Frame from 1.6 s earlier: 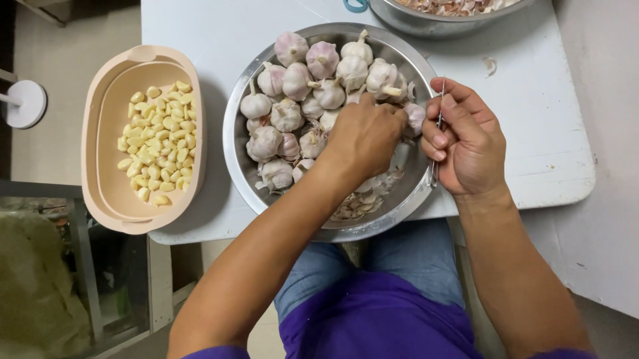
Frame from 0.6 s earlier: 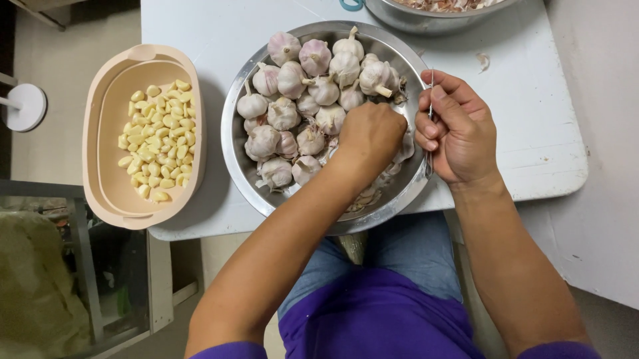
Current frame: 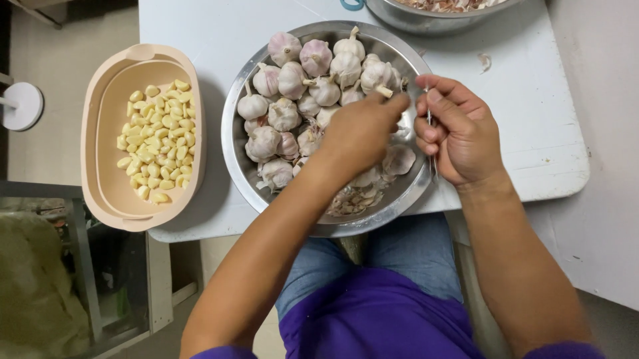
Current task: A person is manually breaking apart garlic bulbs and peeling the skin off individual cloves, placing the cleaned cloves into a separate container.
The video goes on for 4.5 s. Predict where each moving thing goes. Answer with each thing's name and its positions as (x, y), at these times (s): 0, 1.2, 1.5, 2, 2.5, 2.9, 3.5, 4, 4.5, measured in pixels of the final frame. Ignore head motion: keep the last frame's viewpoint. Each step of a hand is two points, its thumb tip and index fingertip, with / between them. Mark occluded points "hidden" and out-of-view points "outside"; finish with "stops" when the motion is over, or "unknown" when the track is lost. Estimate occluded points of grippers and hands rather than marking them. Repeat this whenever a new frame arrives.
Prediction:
small metal knife: (430, 128) (378, 164) (366, 172) (360, 184) (352, 196) (351, 201) hidden hidden (360, 205)
plump garlic clove: hidden (328, 143) (325, 146) (307, 146) (301, 152) (306, 154) (309, 156) (313, 157) (314, 156)
left hand: (393, 124)/(400, 116) (321, 151)/(325, 133) (322, 154)/(326, 139) (310, 151)/(302, 132) (302, 155)/(293, 141) (308, 159)/(297, 144) (308, 162)/(305, 140) (318, 167)/(311, 142) (312, 165)/(307, 145)
right hand: (428, 93)/(417, 81) (338, 138)/(335, 122) (337, 145)/(337, 129) (328, 155)/(314, 133) (319, 165)/(304, 140) (329, 156)/(319, 134) (344, 158)/(335, 129) (332, 167)/(318, 141) (334, 159)/(325, 139)

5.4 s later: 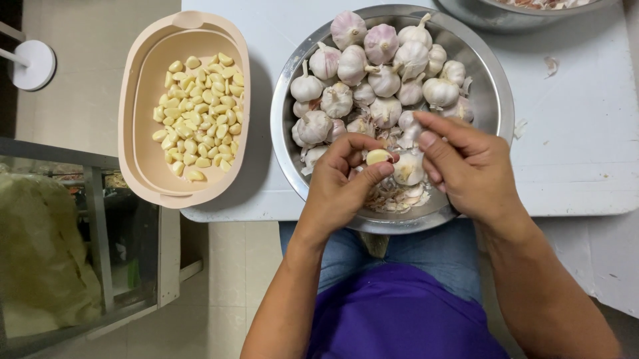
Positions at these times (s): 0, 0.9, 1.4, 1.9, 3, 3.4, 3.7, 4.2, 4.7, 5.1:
small metal knife: hidden (426, 204) (413, 210) (413, 210) (408, 189) (424, 198) (409, 210) (400, 205) (423, 203) (414, 210)
plump garlic clove: (377, 157) (379, 147) (376, 147) (377, 146) (375, 145) (366, 141) (376, 142) (373, 146) stops
left hand: (396, 165)/(384, 143) (377, 155)/(372, 136) (373, 156)/(369, 143) (374, 157)/(367, 143) (370, 146)/(376, 134) (361, 146)/(363, 122) (373, 150)/(373, 125) (365, 150)/(373, 132) (364, 147)/(370, 130) (371, 147)/(371, 126)
right hand: (424, 137)/(417, 115) (398, 160)/(389, 133) (393, 158)/(384, 132) (392, 161)/(383, 132) (401, 154)/(388, 133) (410, 148)/(403, 117) (387, 161)/(382, 129) (390, 155)/(383, 129) (403, 150)/(399, 119) (388, 161)/(381, 133)

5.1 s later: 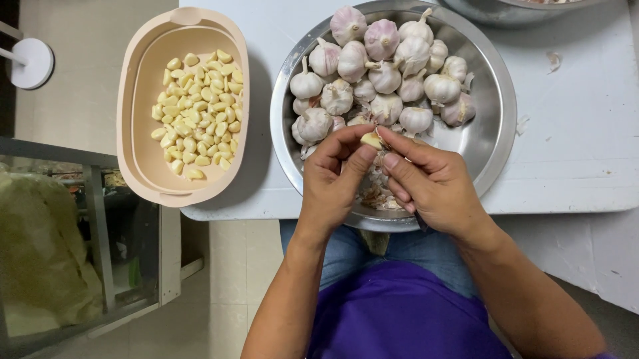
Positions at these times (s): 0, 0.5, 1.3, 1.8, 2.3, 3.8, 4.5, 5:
small metal knife: (415, 209) (416, 211) (438, 200) (424, 207) (424, 207) (439, 183) (433, 180) (430, 177)
right hand: (389, 160)/(381, 131) (388, 155)/(380, 130) (406, 141)/(398, 115) (391, 159)/(384, 125) (392, 162)/(387, 124) (405, 128)/(396, 104) (386, 153)/(376, 117) (406, 122)/(399, 100)

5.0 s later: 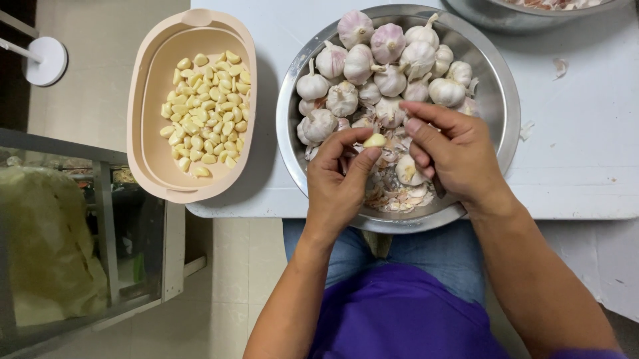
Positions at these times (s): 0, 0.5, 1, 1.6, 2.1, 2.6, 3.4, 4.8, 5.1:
small metal knife: (435, 179) (432, 176) (433, 194) hidden hidden hidden hidden hidden hidden
small garlic clove: hidden hidden (374, 126) (375, 133) (370, 134) (373, 133) (379, 139) (379, 144) (381, 148)
left hand: (379, 148)/(368, 129) (212, 142)/(170, 114) (376, 137)/(368, 122) (372, 134)/(368, 120) (371, 134)/(360, 116) (369, 138)/(364, 121) (382, 143)/(374, 132) (372, 146)/(379, 134) (376, 149)/(379, 137)
right hand: (413, 125)/(406, 103) (408, 126)/(405, 104) (399, 148)/(391, 121) (398, 147)/(388, 125) (395, 150)/(382, 131) (395, 150)/(382, 126) (391, 150)/(378, 126) (395, 157)/(385, 129) (395, 154)/(386, 133)

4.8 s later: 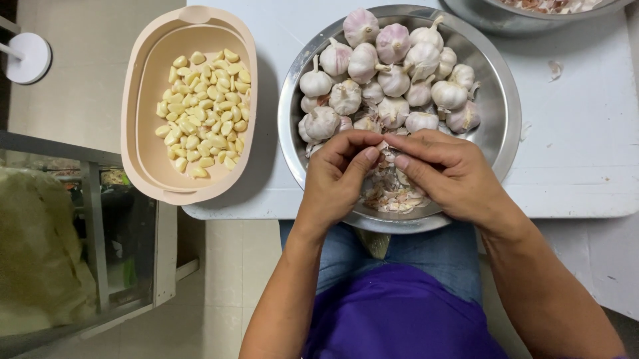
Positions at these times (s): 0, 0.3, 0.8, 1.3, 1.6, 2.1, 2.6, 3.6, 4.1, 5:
left hand: (376, 147)/(382, 136) (379, 151)/(382, 139) (384, 157)/(380, 139) (379, 156)/(374, 135) (377, 152)/(372, 131) (378, 152)/(374, 139) (383, 157)/(374, 149) (378, 156)/(376, 145) (383, 158)/(375, 146) (382, 157)/(376, 137)
right hand: (398, 158)/(388, 130) (398, 155)/(389, 134) (393, 160)/(385, 140) (411, 150)/(404, 125) (396, 162)/(390, 136) (395, 162)/(387, 138) (395, 152)/(387, 132) (393, 161)/(383, 136) (398, 165)/(386, 137) (404, 153)/(398, 131)

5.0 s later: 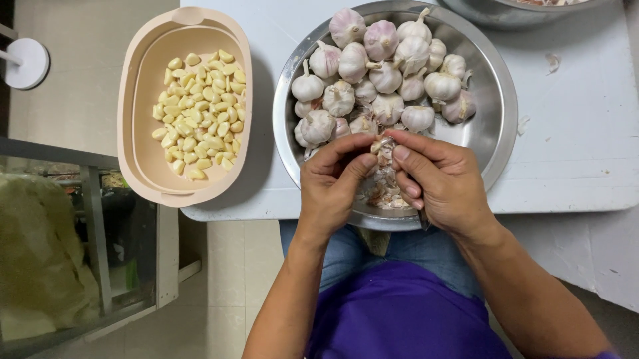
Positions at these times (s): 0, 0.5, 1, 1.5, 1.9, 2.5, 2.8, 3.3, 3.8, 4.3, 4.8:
small metal knife: (419, 209) (420, 208) (419, 211) (426, 209) (421, 214) (424, 211) (423, 212) (435, 207) (414, 202) (385, 157) (419, 209)
small garlic clove: (378, 148) (375, 148) (376, 151) (364, 145) (373, 147) (378, 150) (375, 151) (371, 146) (371, 146) (369, 146) (373, 150)
left hand: (377, 155)/(371, 135) (375, 154)/(368, 139) (375, 158)/(367, 145) (364, 154)/(357, 142) (376, 155)/(364, 146) (380, 157)/(372, 146) (377, 156)/(370, 144) (362, 142)/(367, 134) (361, 145)/(364, 139) (359, 147)/(363, 142) (363, 150)/(367, 139)
right hand: (400, 150)/(393, 128) (392, 163)/(385, 135) (391, 158)/(384, 135) (393, 157)/(389, 125) (389, 162)/(382, 136) (394, 160)/(384, 138) (392, 160)/(383, 139) (405, 151)/(396, 126) (386, 163)/(379, 131) (383, 164)/(376, 132) (389, 155)/(380, 130)

